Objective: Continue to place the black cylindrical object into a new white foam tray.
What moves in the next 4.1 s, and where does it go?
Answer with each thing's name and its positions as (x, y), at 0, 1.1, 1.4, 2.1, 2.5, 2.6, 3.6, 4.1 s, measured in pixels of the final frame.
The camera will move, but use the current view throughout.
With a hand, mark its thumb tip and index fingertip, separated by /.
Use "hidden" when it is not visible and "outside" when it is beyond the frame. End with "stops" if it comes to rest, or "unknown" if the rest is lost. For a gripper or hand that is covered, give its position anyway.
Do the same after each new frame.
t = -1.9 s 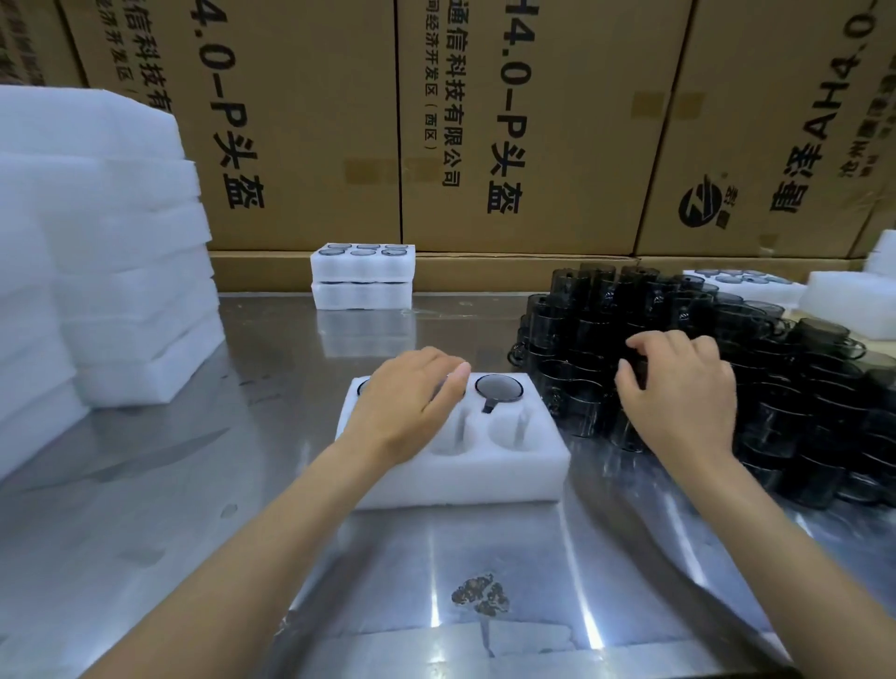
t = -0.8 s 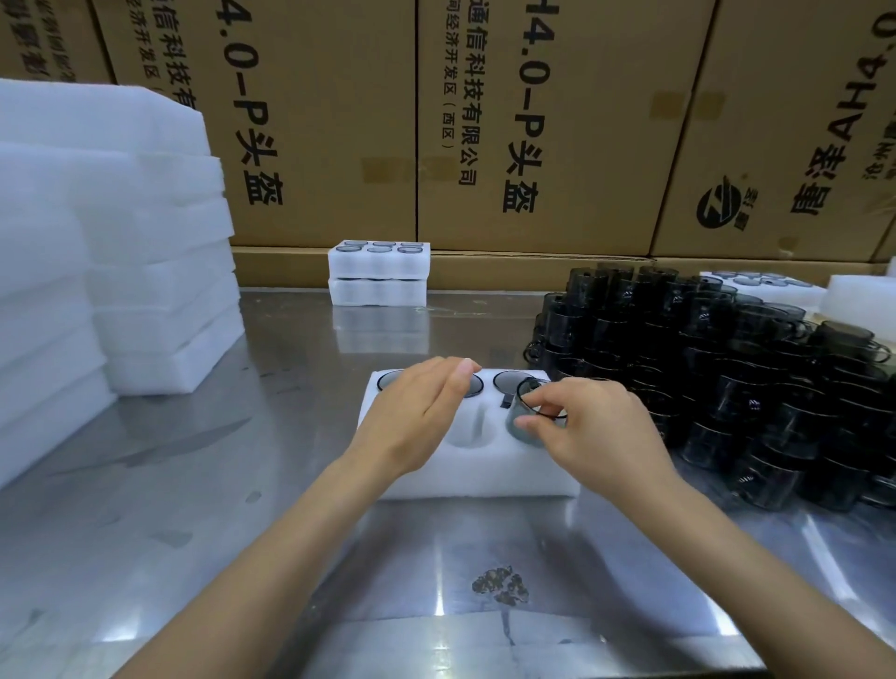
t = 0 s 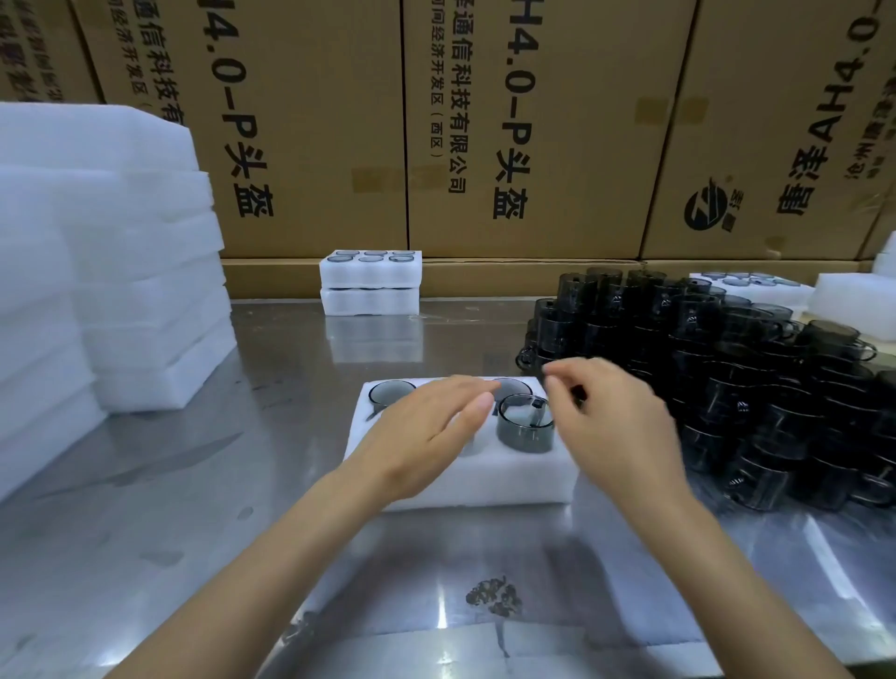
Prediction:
smoky black glass cup: hidden hidden (712, 396) (449, 426) (450, 427) (455, 427) (459, 428) (463, 437)
left hand: (486, 393)/(511, 386) (477, 430)/(494, 415) (399, 404)/(426, 406) (459, 445)/(450, 372) (459, 446)/(452, 395) (458, 448)/(453, 399) (475, 482)/(470, 393) (454, 499)/(466, 418)
right hand: (553, 374)/(540, 365) (667, 382)/(657, 363) (688, 385)/(716, 386) (478, 419)/(469, 417) (463, 429)/(478, 423) (471, 429)/(479, 425) (466, 453)/(451, 396) (456, 473)/(452, 418)

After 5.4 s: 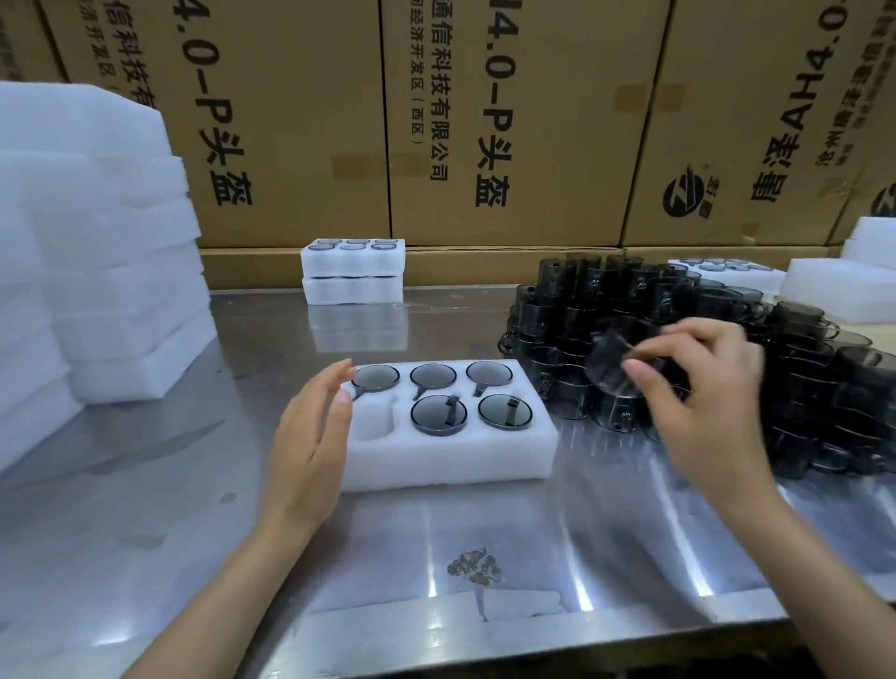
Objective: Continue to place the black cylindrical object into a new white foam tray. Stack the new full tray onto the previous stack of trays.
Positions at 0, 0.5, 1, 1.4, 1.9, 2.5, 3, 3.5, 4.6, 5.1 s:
white foam tray: (440, 426) (440, 426) (440, 426) (440, 426) (440, 426) (440, 426) (440, 426) (417, 390) (346, 204) (345, 225)
smoky black glass cup: (504, 413) (504, 413) (504, 413) (504, 413) (504, 413) (504, 413) (486, 391) (469, 371) (378, 195) (370, 210)
smoky black glass cup: (438, 414) (438, 414) (438, 414) (438, 414) (438, 414) (438, 414) (438, 414) (411, 372) (343, 190) (340, 210)
smoky black glass cup: (617, 360) (381, 382) (373, 396) (367, 396) (372, 404) (369, 422) (368, 417) (358, 377) (310, 186) (312, 212)
left hand: (343, 391)/(358, 359) (396, 418)/(371, 362) (385, 406)/(367, 363) (367, 408)/(357, 357) (375, 425)/(368, 381) (372, 448)/(370, 381) (371, 457)/(350, 383) (356, 370)/(369, 379) (321, 314)/(311, 301) (326, 315)/(319, 298)
right hand: (628, 366)/(629, 359) (377, 391)/(379, 386) (355, 406)/(364, 351) (366, 411)/(369, 354) (381, 424)/(365, 370) (373, 438)/(366, 383) (430, 417)/(423, 373) (490, 373)/(497, 364) (385, 202)/(389, 210) (379, 210)/(393, 228)

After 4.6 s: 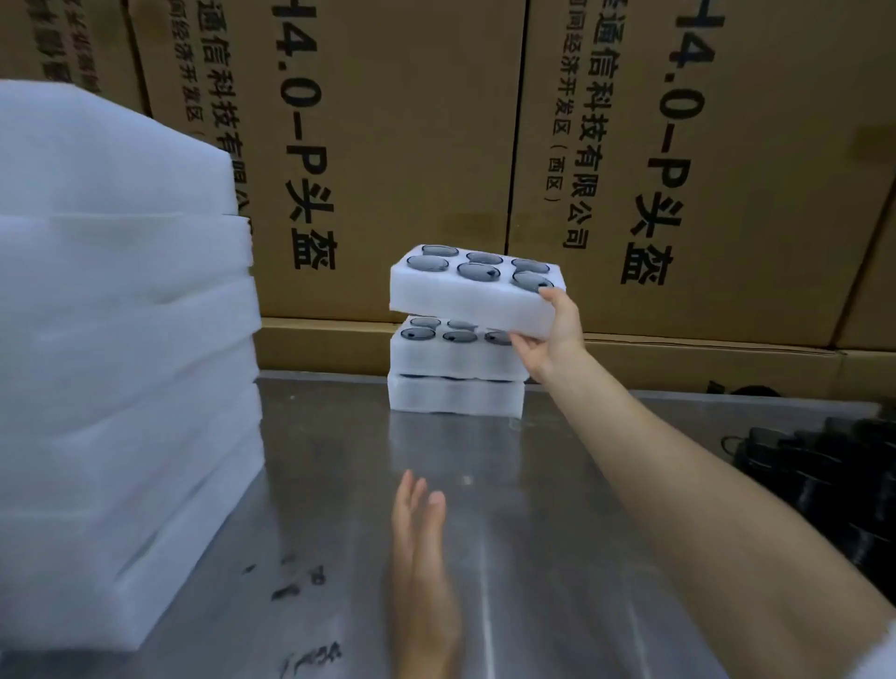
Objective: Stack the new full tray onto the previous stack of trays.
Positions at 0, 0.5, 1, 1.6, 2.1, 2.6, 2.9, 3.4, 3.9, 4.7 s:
white foam tray: (476, 290) (460, 312) stops
smoky black glass cup: (533, 281) (502, 295) (508, 298) stops
smoky black glass cup: (479, 272) (459, 294) stops
smoky black glass cup: (427, 263) (418, 293) stops
left hand: (433, 489)/(416, 459) (441, 491)/(430, 455) (442, 490)/(431, 454) (455, 497)/(438, 456) (458, 497)/(442, 455) (465, 501)/(452, 457) (467, 496)/(460, 457) (461, 507)/(483, 505) outside outside
right hand: (532, 286)/(530, 296) (507, 291)/(519, 314) (524, 312)/(522, 309) (528, 314)/(525, 310) (516, 300)/(513, 308) (507, 307)/(532, 341) (516, 357)/(524, 384) (559, 558)/(546, 539) outside outside

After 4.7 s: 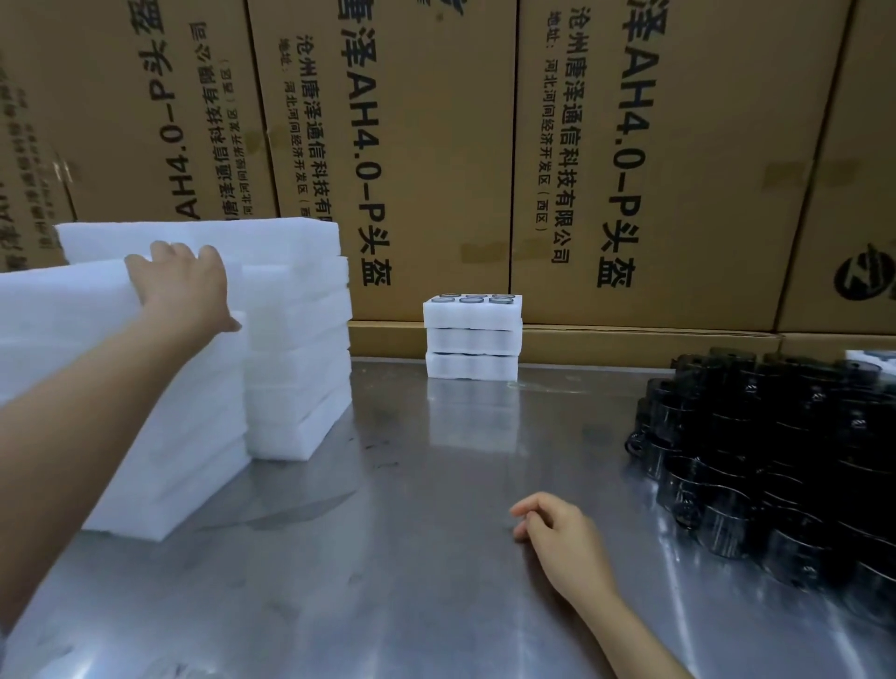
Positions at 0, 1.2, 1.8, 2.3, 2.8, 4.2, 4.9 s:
white foam tray: (112, 305) (577, 586) (581, 580) (573, 585) (584, 583) stops
smoky black glass cup: hidden hidden (688, 499) (556, 454) (482, 510) (501, 519) (509, 510)
left hand: (230, 318)/(188, 272) (461, 503)/(482, 507) (481, 489)/(485, 470) (453, 463)/(479, 473) (458, 469)/(483, 495) (469, 506)/(506, 473) (462, 478)/(481, 463)
right hand: (533, 522)/(509, 521) (672, 511)/(659, 478) (667, 475)/(668, 477) (555, 410)/(574, 431) (467, 468)/(491, 483) (521, 519)/(496, 467) (549, 467)/(529, 443)

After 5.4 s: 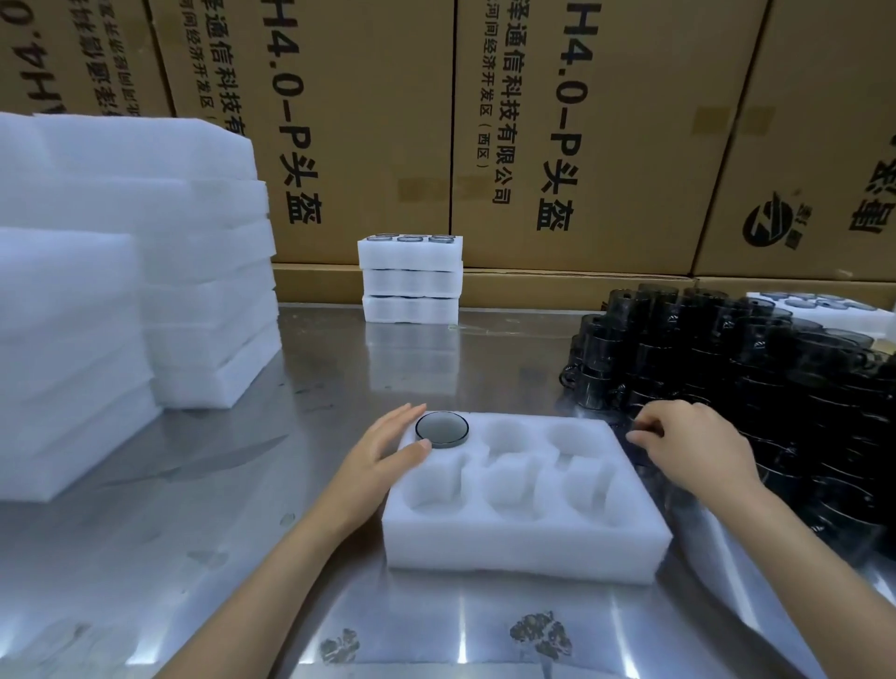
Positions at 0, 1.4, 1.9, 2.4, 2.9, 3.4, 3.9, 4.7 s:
smoky black glass cup: (650, 447) (507, 434) (497, 433) (498, 414) stops
smoky black glass cup: hidden hidden hidden hidden (670, 462) (606, 381) (561, 406) (558, 419)
left hand: (427, 440)/(430, 403) (449, 426)/(449, 383) (526, 494)/(509, 403) (492, 416)/(494, 382) (470, 425)/(483, 423) (469, 425)/(483, 423) (470, 425)/(483, 423) (539, 438)/(551, 401)
right hand: (632, 427)/(633, 432) (519, 429)/(497, 389) (497, 443)/(474, 418) (662, 405)/(652, 384) (653, 447)/(656, 458) (592, 363)/(621, 321) (536, 400)/(549, 365) (574, 431)/(548, 395)

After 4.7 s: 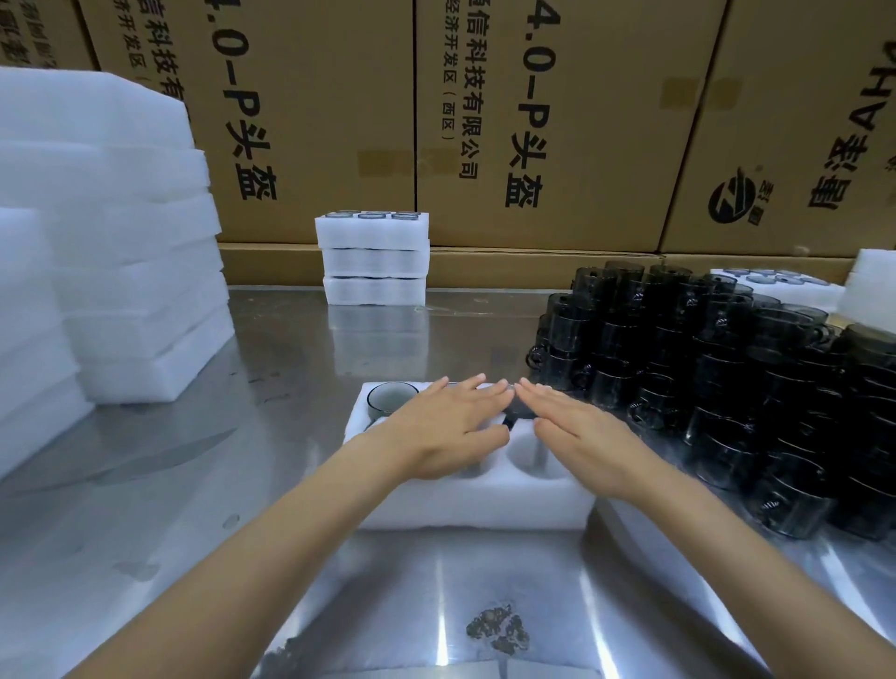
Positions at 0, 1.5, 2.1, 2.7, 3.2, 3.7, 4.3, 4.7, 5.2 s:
smoky black glass cup: hidden hidden (697, 293) (687, 289) (666, 239) (543, 440) (563, 439) (550, 432) (540, 429)
left hand: (501, 423)/(514, 384) (487, 460)/(495, 454) (487, 460)/(497, 452) (487, 458)/(497, 452) (488, 457)/(495, 451) (544, 477)/(524, 402) (562, 461)/(566, 374) (531, 468)/(556, 390) (542, 474)/(538, 382)
right hand: (537, 415)/(511, 378) (698, 327)/(713, 310) (672, 295)/(694, 278) (697, 273)/(691, 279) (688, 224)/(678, 229) (531, 417)/(536, 430) (551, 467)/(552, 382) (508, 453)/(563, 420) (494, 440)/(555, 416)

